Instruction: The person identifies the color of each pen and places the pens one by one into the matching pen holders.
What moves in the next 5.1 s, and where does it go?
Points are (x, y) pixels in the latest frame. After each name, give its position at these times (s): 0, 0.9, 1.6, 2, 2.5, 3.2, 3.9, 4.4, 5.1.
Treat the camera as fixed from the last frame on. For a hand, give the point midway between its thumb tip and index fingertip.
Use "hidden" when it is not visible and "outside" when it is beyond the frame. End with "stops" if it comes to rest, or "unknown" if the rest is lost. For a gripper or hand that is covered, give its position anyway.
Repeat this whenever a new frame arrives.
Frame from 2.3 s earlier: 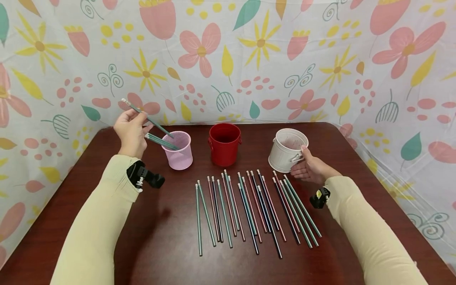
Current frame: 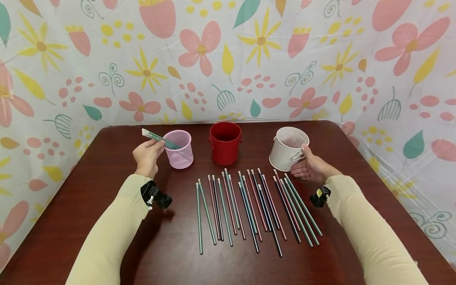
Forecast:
green pencil: (199, 219) (199, 219) (199, 219) (199, 219) (199, 219) (199, 219) (189, 206) (187, 197) (164, 178)
left hand: (169, 140) (171, 146) (195, 172) (203, 189) (205, 201) (204, 200) (204, 190) (204, 177) (174, 156)

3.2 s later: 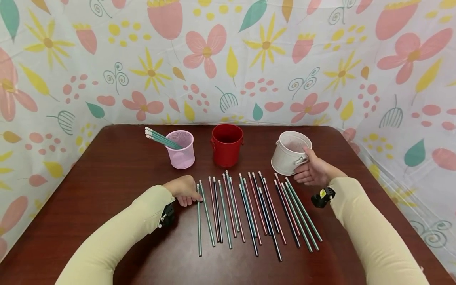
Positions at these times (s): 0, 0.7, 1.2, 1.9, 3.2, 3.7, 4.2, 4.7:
green pencil: (199, 220) (189, 207) (188, 198) (166, 178) (136, 109) (163, 123) (171, 136) (171, 140)
left hand: (204, 201) (205, 191) (205, 178) (176, 156) (129, 99) (164, 116) (176, 133) (180, 141)

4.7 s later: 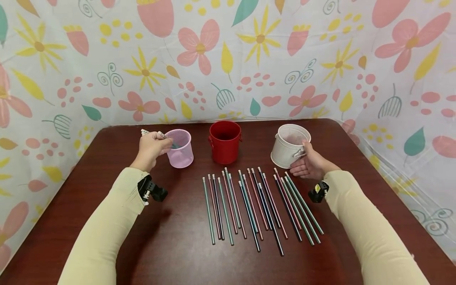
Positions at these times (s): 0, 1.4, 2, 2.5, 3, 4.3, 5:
green pencil: (209, 211) (209, 211) (209, 211) (209, 211) (209, 210) (193, 202) (181, 185)
left hand: (177, 140) (183, 172) (205, 194) (211, 193) (213, 191) (203, 182) (200, 171)

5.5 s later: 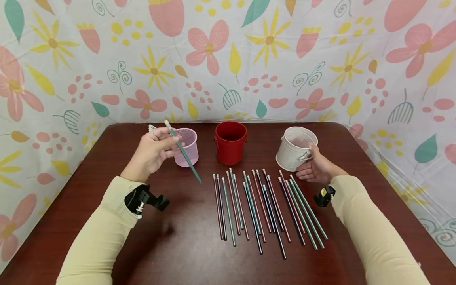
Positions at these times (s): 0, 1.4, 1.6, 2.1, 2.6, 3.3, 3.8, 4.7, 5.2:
green pencil: (183, 152) (157, 121) (162, 124) (169, 133) (167, 136) hidden hidden hidden hidden
left hand: (184, 136) (154, 112) (159, 117) (169, 126) (168, 132) (170, 138) (169, 140) (210, 175) (220, 196)

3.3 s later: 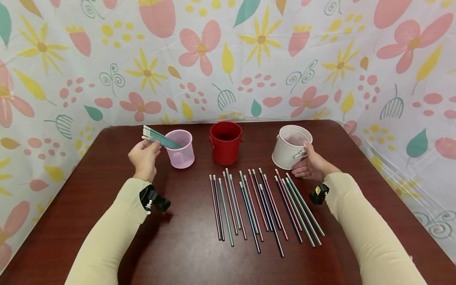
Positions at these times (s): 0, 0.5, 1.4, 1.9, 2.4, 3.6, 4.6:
red striped pencil: (215, 207) (215, 207) (215, 207) (215, 207) (216, 211) (220, 169) (212, 121)
left hand: (165, 140) (164, 142) (206, 175) (217, 197) (219, 199) (229, 160) (220, 119)

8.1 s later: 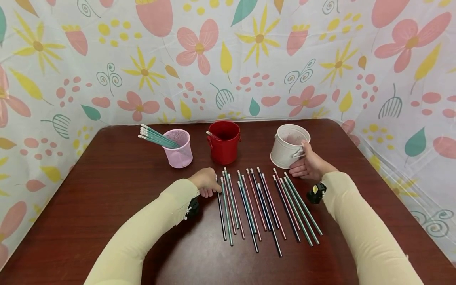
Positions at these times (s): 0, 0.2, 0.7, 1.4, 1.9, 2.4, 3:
dark blue striped pencil: (221, 208) (217, 208) (210, 194) (241, 130) (262, 117) (280, 131) (282, 139)
left hand: (224, 192) (223, 192) (224, 180) (245, 125) (267, 113) (288, 130) (277, 133)

